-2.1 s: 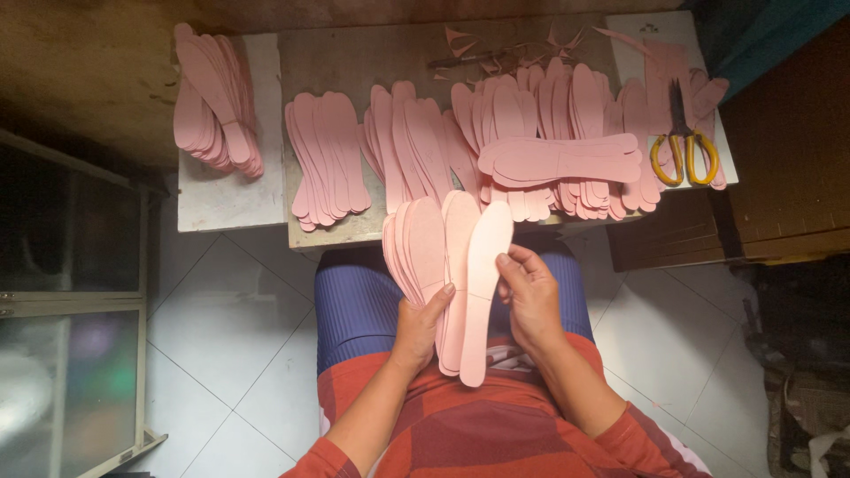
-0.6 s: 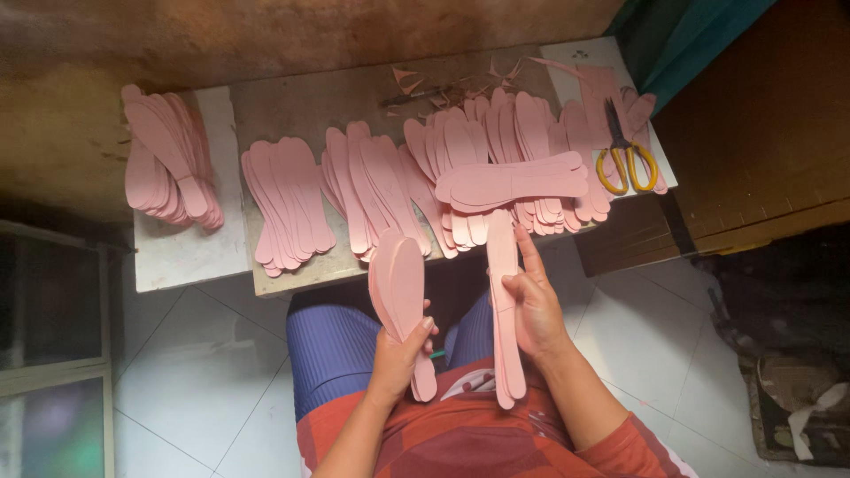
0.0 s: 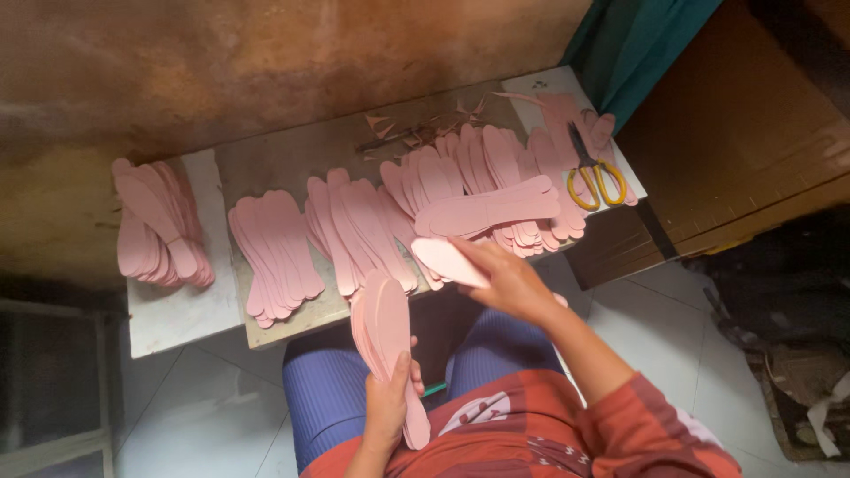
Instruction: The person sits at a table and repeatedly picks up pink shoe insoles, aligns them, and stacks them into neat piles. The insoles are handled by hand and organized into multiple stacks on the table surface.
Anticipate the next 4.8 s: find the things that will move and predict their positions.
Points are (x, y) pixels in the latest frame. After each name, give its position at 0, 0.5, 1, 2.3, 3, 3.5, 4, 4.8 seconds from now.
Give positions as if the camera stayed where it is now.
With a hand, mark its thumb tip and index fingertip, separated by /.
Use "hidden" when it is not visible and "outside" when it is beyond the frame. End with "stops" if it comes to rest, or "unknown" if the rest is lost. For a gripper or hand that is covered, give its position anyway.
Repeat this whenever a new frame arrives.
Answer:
stack of pink insoles: (389, 352) (387, 346) (410, 326) (379, 323) (368, 337) (363, 340) (345, 340) (391, 348)
small bunch of pink insoles: (478, 272) (483, 204) (488, 209) stops
few pink insoles: (555, 182) (555, 182) (563, 170) (411, 305) (431, 320) (422, 330) (412, 325) hidden
left hand: (403, 355)/(414, 343) (402, 347)/(409, 343) (425, 332)/(426, 327) (418, 320)/(410, 312) (408, 346)/(403, 337) (396, 351)/(397, 336) (380, 348)/(381, 336) (409, 357)/(413, 341)
right hand: (463, 289)/(452, 235) (499, 212)/(497, 167) (562, 212)/(601, 197) (458, 347)/(447, 347) (438, 323)/(432, 322) (426, 330)/(428, 321) (432, 327)/(424, 322) (411, 352)/(408, 329)

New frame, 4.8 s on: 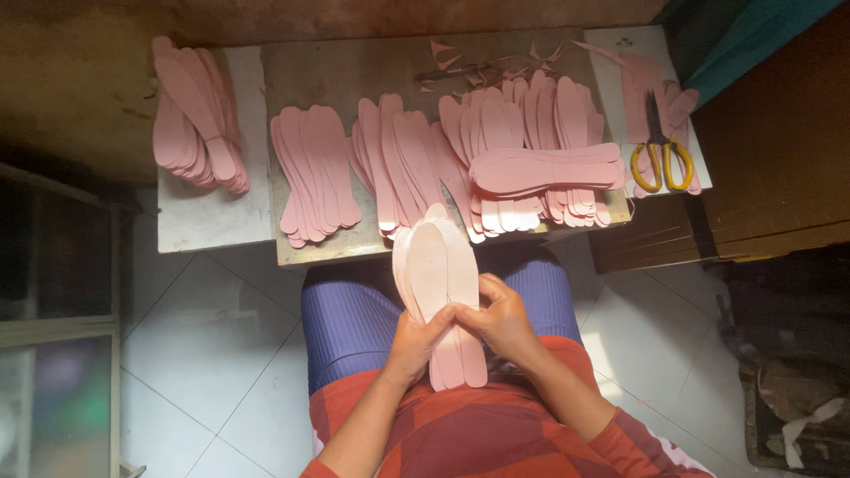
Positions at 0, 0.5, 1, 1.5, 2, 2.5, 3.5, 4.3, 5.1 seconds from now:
stack of pink insoles: (430, 295) (436, 296) (471, 290) (500, 311) (465, 289) (448, 290) (436, 292) (437, 292) (431, 300)
thin bunch of pink insoles: (464, 299) (538, 167) (556, 162) stops
small bunch of pink insoles: hidden hidden hidden hidden hidden hidden (489, 284) (482, 291) (560, 234)
left hand: (446, 307)/(450, 292) (452, 309)/(458, 302) (471, 301)/(484, 300) (516, 335)/(507, 284) (475, 308)/(475, 286) (449, 297)/(454, 279) (444, 299)/(448, 278) (457, 299)/(450, 276) (437, 294)/(443, 289)
right hand: (453, 303)/(451, 279) (563, 168)/(563, 169) (492, 241)/(475, 196) (497, 270)/(514, 254) (472, 282)/(489, 253) (483, 271)/(482, 266) (487, 268)/(483, 259) (472, 280)/(468, 270) (568, 242)/(580, 207)

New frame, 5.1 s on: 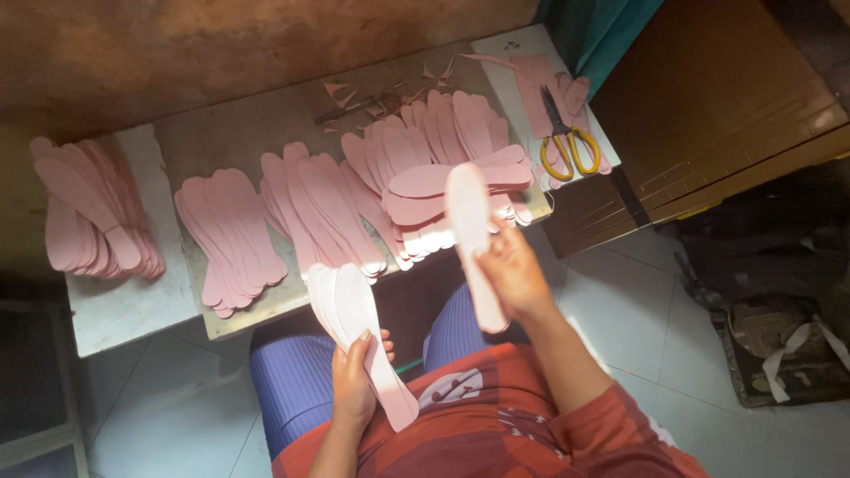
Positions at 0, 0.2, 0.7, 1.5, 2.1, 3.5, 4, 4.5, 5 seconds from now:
stack of pink insoles: (360, 343) (371, 333) (384, 307) (375, 318) (359, 328) (347, 329) (339, 330) (341, 325) (340, 320)
small bunch of pink insoles: (475, 246) (581, 165) (570, 115) (555, 121) stops
small bunch of pink insoles: hidden hidden hidden hidden hidden (400, 316) (394, 294) (586, 133) (568, 137)
left hand: (364, 336)/(372, 328) (374, 340)/(383, 325) (392, 312)/(396, 297) (381, 324)/(378, 297) (370, 331)/(364, 313) (357, 331)/(363, 317) (343, 321)/(337, 303) (343, 314)/(344, 303) (342, 306)/(345, 298)
right hand: (478, 255)/(483, 217) (579, 167)/(584, 139) (577, 115)/(582, 98) (410, 308)/(405, 295) (386, 333)/(380, 321) (386, 345)/(376, 325) (410, 316)/(397, 303) (581, 134)/(605, 120) (560, 139)/(577, 129)

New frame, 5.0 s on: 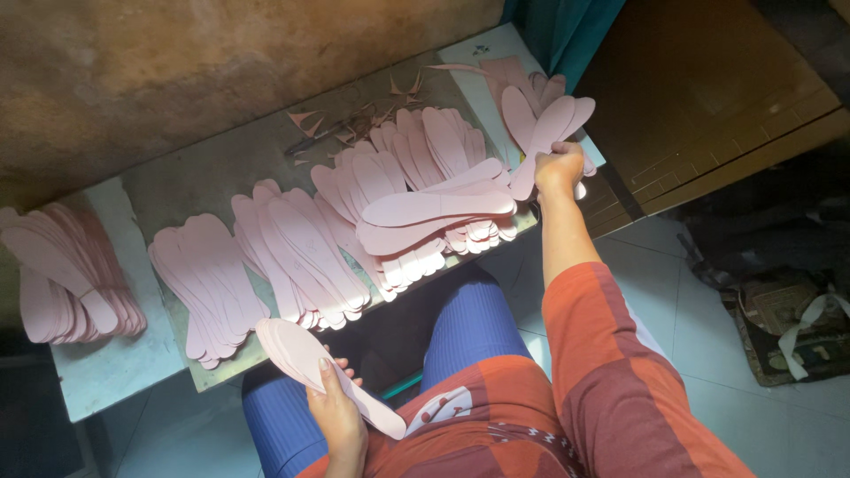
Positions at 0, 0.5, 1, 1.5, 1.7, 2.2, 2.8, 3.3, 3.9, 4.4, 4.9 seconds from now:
stack of pink insoles: (323, 376) (316, 375) (319, 372) (318, 371) (319, 369) (318, 371) (320, 370) (349, 370) (324, 386) (336, 383) (337, 383)
small bunch of pink insoles: (525, 126) (525, 126) (525, 126) (525, 127) (523, 131) (523, 129) (526, 146) stops
left hand: (323, 363)/(327, 349) (315, 363)/(321, 351) (316, 359)/(321, 346) (316, 358)/(321, 345) (319, 356)/(323, 345) (314, 357)/(321, 346) (304, 360)/(326, 347) (346, 383)/(355, 359) (344, 384)/(336, 364) (353, 384)/(352, 364) (347, 386)/(348, 363)
right hand: (536, 157)/(554, 145) (544, 145)/(561, 133) (524, 146)/(539, 138) (524, 171)/(513, 134) (522, 159)/(510, 145) (522, 159)/(507, 142) (465, 219)/(463, 204) (357, 375)/(364, 344) (369, 370)/(369, 343) (370, 375)/(364, 356) (376, 367)/(367, 354)

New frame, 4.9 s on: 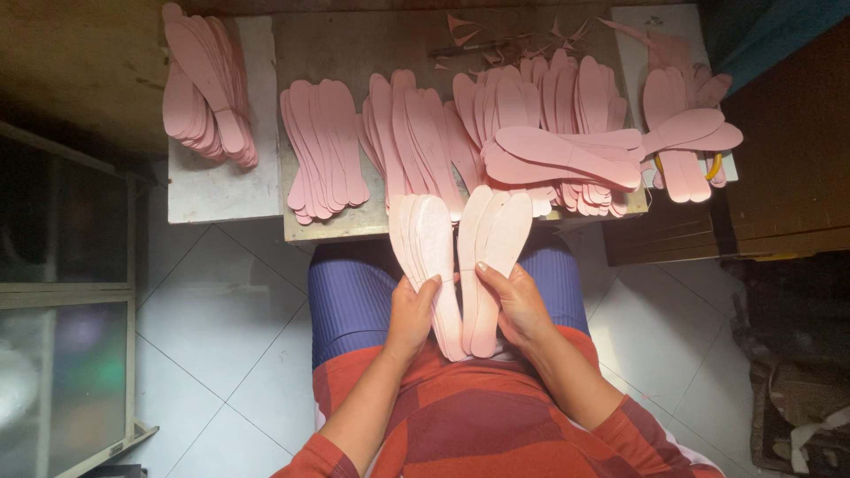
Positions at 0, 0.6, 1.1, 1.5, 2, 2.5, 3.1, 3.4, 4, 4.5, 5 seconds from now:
stack of pink insoles: (428, 272) (429, 272) (394, 268) (387, 256) (375, 231) (415, 254) (459, 251) (459, 249) (447, 261) (454, 265) (455, 269)
small bunch of pink insoles: (487, 268) (485, 274) (477, 275) (435, 301) (432, 275) (701, 139) (698, 122) stops
left hand: (438, 277)/(441, 260) (455, 279)/(447, 260) (405, 256)/(413, 256) (414, 259)/(416, 253) (418, 229)/(413, 229) (415, 244)/(423, 232) (471, 257)/(466, 233) (477, 252)/(474, 241) (451, 266)/(450, 252) (452, 274)/(454, 259) (455, 275)/(455, 262)
right hand: (480, 267)/(471, 255) (472, 274)/(465, 264) (476, 267)/(463, 258) (444, 316)/(446, 304) (483, 317)/(492, 273) (711, 175)/(746, 154) (691, 151)/(727, 125) (496, 274)/(504, 234) (466, 284)/(471, 274) (475, 279)/(472, 261) (473, 284)/(467, 267)

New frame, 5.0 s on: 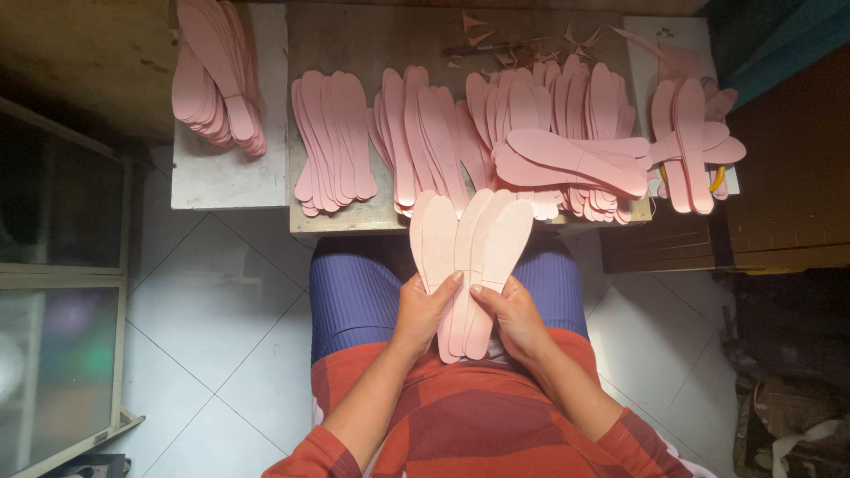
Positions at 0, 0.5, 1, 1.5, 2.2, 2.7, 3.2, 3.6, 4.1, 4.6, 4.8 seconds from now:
small bunch of pink insoles: (491, 270) (496, 270) (489, 270) (480, 273) (424, 280) (590, 185) (702, 146) (711, 140) (704, 129) stops
single pink insole: hidden hidden (446, 270) (409, 258) (384, 235) (424, 253) (444, 244) (450, 241) (451, 230) (576, 34) (601, 15)
left hand: (459, 278)/(459, 264) (459, 278)/(462, 266) (471, 281)/(474, 274) (415, 253)/(425, 239) (410, 241)/(409, 245) (415, 248)/(428, 242) (447, 251)/(448, 242) (448, 246)/(450, 242) (448, 248)/(436, 237) (434, 248)/(431, 239) (439, 251)/(436, 244)
right hand: (476, 287)/(470, 270) (488, 287)/(482, 269) (480, 288)/(471, 273) (480, 294)/(467, 281) (472, 325)/(460, 316) (590, 241)/(582, 229) (699, 142)/(695, 142) (694, 148)/(715, 148) (484, 254)/(485, 212) (598, 48)/(595, 38) (601, 37)/(606, 1)

